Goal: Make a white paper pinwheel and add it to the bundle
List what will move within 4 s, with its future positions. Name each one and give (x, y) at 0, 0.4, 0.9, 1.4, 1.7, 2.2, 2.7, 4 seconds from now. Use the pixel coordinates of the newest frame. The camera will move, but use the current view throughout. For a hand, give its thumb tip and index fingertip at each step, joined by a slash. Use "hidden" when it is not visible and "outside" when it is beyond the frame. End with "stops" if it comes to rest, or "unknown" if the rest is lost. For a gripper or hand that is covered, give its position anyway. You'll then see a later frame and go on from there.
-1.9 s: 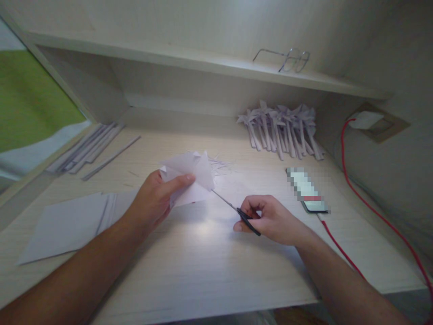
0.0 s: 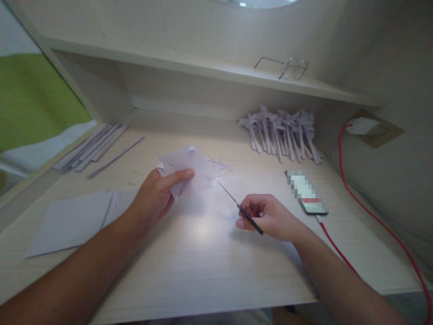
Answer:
white paper square (pinwheel head): (186, 172) (191, 174) (192, 173) (204, 188) (198, 192) (200, 193) (200, 193) (211, 224)
black-handled scissors: (242, 209) (240, 211) (239, 209) (250, 200) (252, 210) (249, 212) (249, 212) (242, 201)
left hand: (196, 171)/(197, 165) (203, 175)/(204, 171) (201, 176)/(200, 172) (204, 189)/(203, 193) (199, 191)/(195, 198) (198, 195)/(194, 201) (201, 193)/(198, 197) (215, 223)/(216, 220)
right hand: (234, 227)/(244, 221) (232, 227)/(242, 222) (232, 226)/(247, 223) (242, 213)/(252, 211) (246, 227)/(258, 221) (245, 232)/(259, 225) (245, 230)/(261, 225) (229, 216)/(239, 210)

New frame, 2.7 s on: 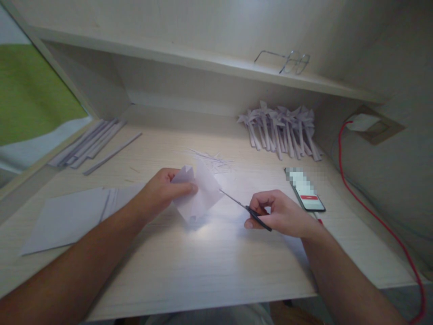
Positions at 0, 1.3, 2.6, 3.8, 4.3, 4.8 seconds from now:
white paper square (pinwheel head): (198, 190) (209, 221) (187, 168) hidden (210, 191) (208, 185)
black-handled scissors: (248, 209) (241, 199) (234, 205) (245, 190) (241, 194) (241, 194)
left hand: (199, 190)/(196, 194) (213, 220)/(214, 217) (197, 168)/(195, 163) unknown
right hand: (243, 227)/(259, 222) (227, 213)/(237, 207) (229, 222)/(233, 218) (251, 193)/(256, 196) (226, 209)/(222, 202) (223, 205)/(219, 209)

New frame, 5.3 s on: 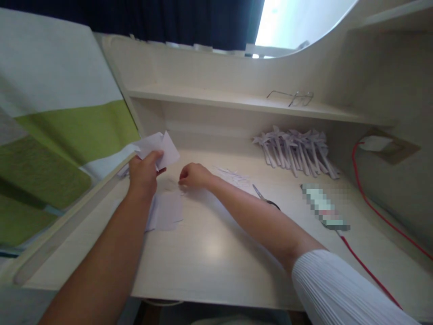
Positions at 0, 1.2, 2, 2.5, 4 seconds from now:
white paper square (pinwheel head): (158, 150) (166, 153) (166, 154) (222, 185) (239, 224)
small thin pin stick: hidden hidden hidden (247, 181) (250, 207)
left hand: (165, 150)/(158, 149) (170, 155)/(167, 152) (172, 156)/(169, 154) (224, 186)/(223, 187) (240, 209)/(242, 210)
right hand: (183, 183)/(182, 182) (185, 182)/(182, 178) (182, 182)/(179, 183) (250, 180)/(246, 179) (247, 216)/(246, 217)

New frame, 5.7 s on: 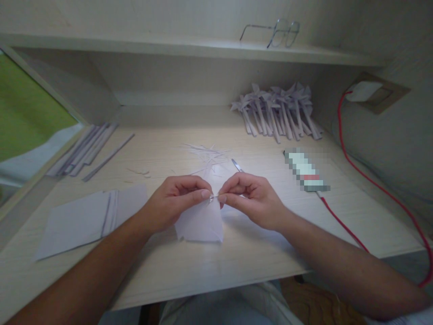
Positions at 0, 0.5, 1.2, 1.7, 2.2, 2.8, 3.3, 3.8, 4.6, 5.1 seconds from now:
white paper square (pinwheel head): (202, 218) (203, 216) (206, 212) (206, 207) (208, 207) (209, 187) (210, 192) (207, 200) (206, 205) (205, 208)
small thin pin stick: (215, 197) (214, 193) (215, 191) (214, 191) (214, 192) (222, 179) (221, 178) (215, 189) (216, 191) (214, 192)
left hand: (212, 194)/(211, 200) (209, 193)/(208, 190) (210, 194)/(212, 194) (210, 193)/(211, 193) (209, 195)/(214, 194) (202, 178)/(200, 176) (199, 179)/(201, 178) (206, 185)/(211, 186) (212, 190)/(216, 195) (211, 189)/(213, 197)
right hand: (220, 201)/(222, 198) (218, 196)/(221, 193) (216, 193)/(219, 194) (216, 194)/(216, 194) (219, 196)/(217, 194) (226, 177)/(230, 176) (224, 181)/(227, 182) (220, 197)/(214, 185) (221, 193)/(217, 191) (220, 194)/(216, 194)

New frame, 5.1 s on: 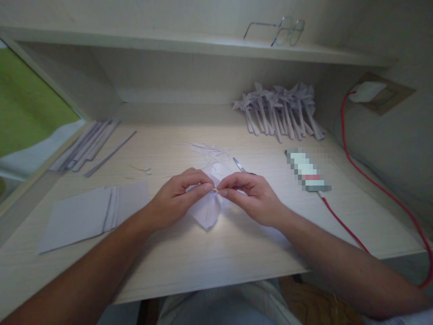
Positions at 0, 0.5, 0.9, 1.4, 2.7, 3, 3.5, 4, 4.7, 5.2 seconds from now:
white paper square (pinwheel head): (206, 205) (206, 208) (205, 208) (205, 205) (206, 203) (211, 201) (212, 202) (212, 203) (213, 197) (213, 192)
left hand: (213, 186)/(214, 195) (213, 188)/(214, 197) (216, 189)/(216, 198) (211, 182)/(210, 179) (211, 193)/(216, 191) (209, 187)/(213, 186) (210, 190)/(215, 189) (211, 191)/(217, 176) (207, 182)/(207, 177) (208, 184)/(212, 184)
right hand: (222, 192)/(218, 192) (221, 194)/(217, 193) (220, 196)/(215, 196) (219, 194)/(219, 190) (217, 196)/(218, 183) (219, 195)/(219, 181) (221, 190)/(221, 191) (222, 190)/(225, 192) (223, 195)/(224, 199) (225, 189)/(225, 192)

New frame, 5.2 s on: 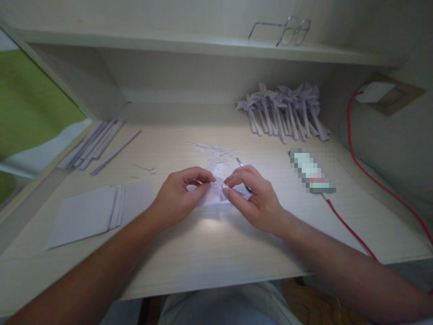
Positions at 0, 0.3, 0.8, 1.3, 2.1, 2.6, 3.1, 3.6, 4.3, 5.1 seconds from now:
white paper square (pinwheel head): (216, 192) (216, 192) (215, 194) (216, 195) (215, 200) (214, 209) (212, 212) (213, 211) (215, 199) (217, 194)
small thin pin stick: (223, 186) (224, 184) (224, 184) (222, 185) (220, 188) (217, 201) (218, 205) (217, 210) (221, 199) (223, 193)
left hand: (211, 184)/(215, 184) (211, 185)/(217, 186) (213, 185)/(216, 185) (215, 186)/(216, 190) (215, 191)/(214, 191) (216, 201)/(211, 204) (205, 210)/(202, 215) (216, 200)/(214, 206) (215, 185)/(211, 175) (210, 188)/(214, 187)
right hand: (228, 189)/(229, 192) (229, 187)/(229, 190) (229, 189)/(230, 191) (229, 189)/(227, 191) (224, 192)/(224, 192) (220, 205)/(222, 205) (223, 208)/(224, 213) (223, 213)/(225, 218) (225, 202)/(227, 206) (228, 197)/(231, 201)

